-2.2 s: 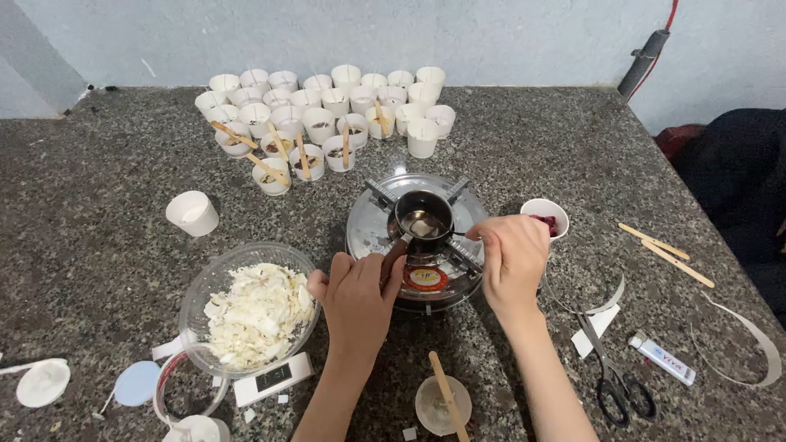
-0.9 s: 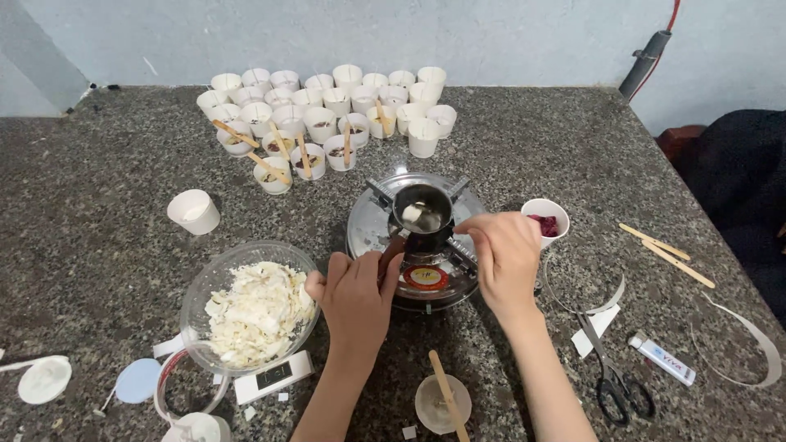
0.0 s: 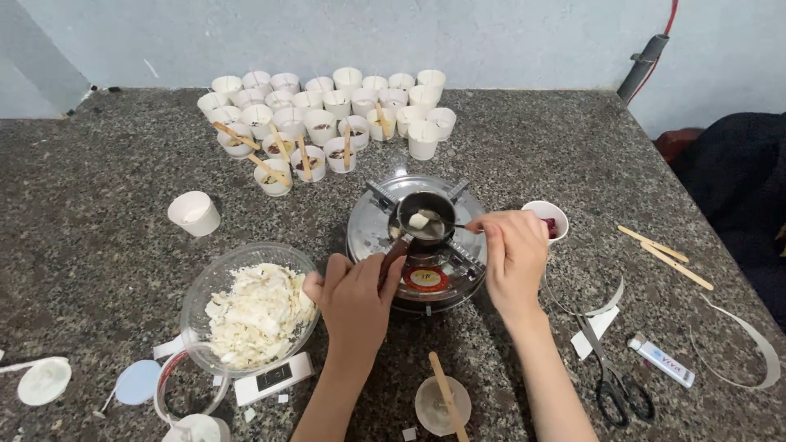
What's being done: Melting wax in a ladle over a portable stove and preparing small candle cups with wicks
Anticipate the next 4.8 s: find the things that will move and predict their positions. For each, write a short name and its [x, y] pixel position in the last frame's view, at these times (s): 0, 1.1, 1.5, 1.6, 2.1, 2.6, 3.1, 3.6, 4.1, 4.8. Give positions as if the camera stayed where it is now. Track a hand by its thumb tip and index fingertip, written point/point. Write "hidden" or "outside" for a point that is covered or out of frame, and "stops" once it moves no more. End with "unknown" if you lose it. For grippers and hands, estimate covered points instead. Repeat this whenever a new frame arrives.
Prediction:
metal spoon: [452, 226] [452, 233] [446, 231] [442, 229] [457, 222] [459, 221] [452, 230] [464, 215] [447, 234] [457, 227]
right hand: [492, 220]/[473, 233] [486, 223]/[468, 234] [480, 226]/[462, 234] [473, 223]/[455, 230] [489, 216]/[465, 223] [492, 217]/[468, 226] [471, 221]/[457, 236] [483, 210]/[467, 216] [471, 226]/[456, 238] [492, 221]/[469, 235]

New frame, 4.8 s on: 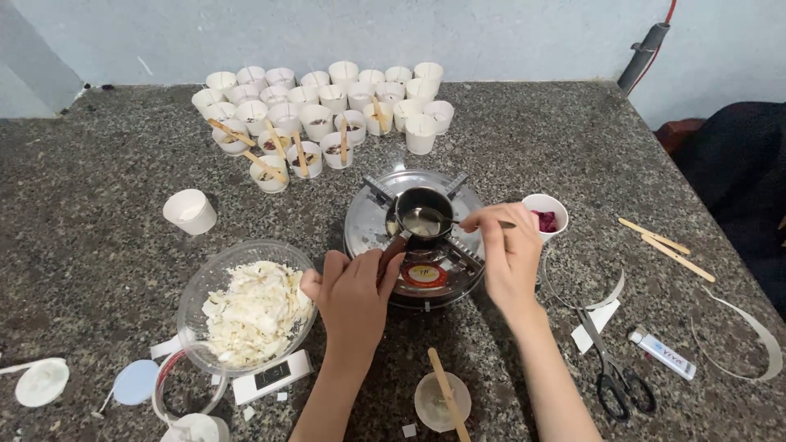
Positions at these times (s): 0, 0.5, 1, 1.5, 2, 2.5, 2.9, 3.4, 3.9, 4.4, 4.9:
right hand: [490, 216]/[466, 230] [473, 212]/[457, 218] [502, 208]/[476, 211] [487, 202]/[468, 213] [480, 220]/[461, 225] [474, 222]/[457, 229] [484, 218]/[463, 224] [484, 222]/[461, 227] [481, 221]/[461, 229] [493, 224]/[468, 235] [482, 219]/[463, 227]

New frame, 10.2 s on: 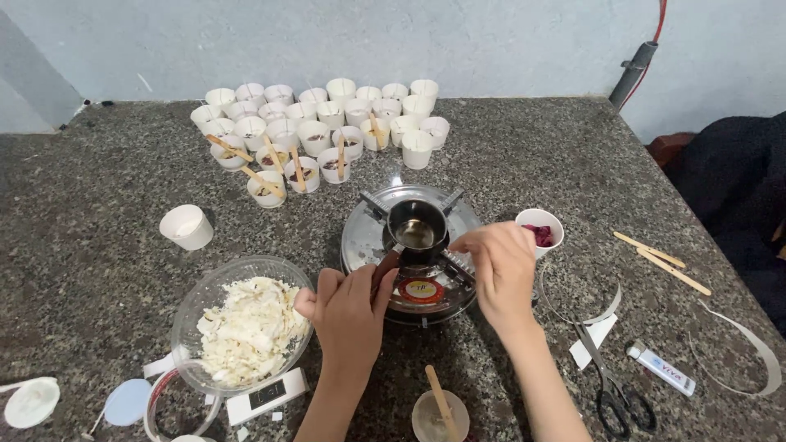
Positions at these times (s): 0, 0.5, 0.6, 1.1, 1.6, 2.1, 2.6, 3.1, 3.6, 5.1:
metal spoon: [442, 248] [440, 242] [435, 250] [453, 237] [448, 243] [442, 243] [451, 241] [442, 248] [442, 249] [432, 245]
right hand: [484, 238]/[455, 247] [467, 236]/[451, 241] [464, 241]/[444, 249] [490, 234]/[468, 238] [480, 236]/[461, 246] [478, 234]/[455, 242] [484, 237]/[464, 244] [456, 241]/[455, 246] [463, 243]/[456, 250] [451, 244]/[446, 243]

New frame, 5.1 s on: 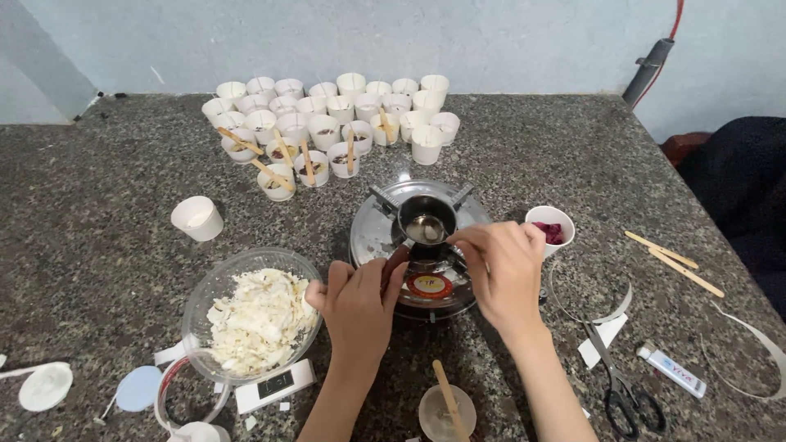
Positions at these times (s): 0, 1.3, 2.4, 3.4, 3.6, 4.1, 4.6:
metal spoon: [442, 239] [454, 227] [464, 223] [449, 231] [444, 234] stops
right hand: [461, 238]/[456, 237] [472, 226]/[461, 221] [478, 220]/[471, 216] [475, 230]/[458, 235] [472, 232]/[454, 237] [467, 235]/[451, 238] [461, 234]/[449, 241]

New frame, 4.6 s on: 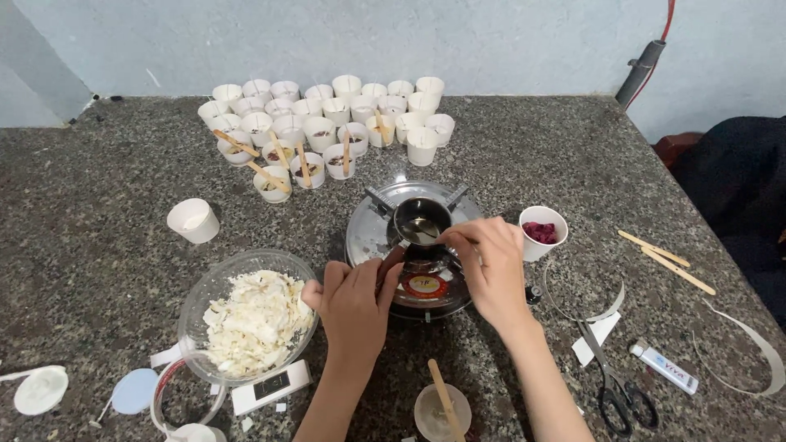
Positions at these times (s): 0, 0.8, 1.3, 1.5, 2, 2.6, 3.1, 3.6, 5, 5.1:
metal spoon: [434, 237] [431, 236] [435, 233] [441, 231] [448, 221] [456, 225] [458, 221] [454, 221] [447, 228] [447, 224]
right hand: [454, 234]/[442, 241] [449, 236]/[442, 240] [456, 235]/[447, 237] [459, 230]/[451, 228] [472, 218]/[454, 221] [490, 217]/[463, 223] [497, 216]/[474, 224] [484, 216]/[463, 225] [476, 218]/[454, 226] [477, 219]/[456, 221]

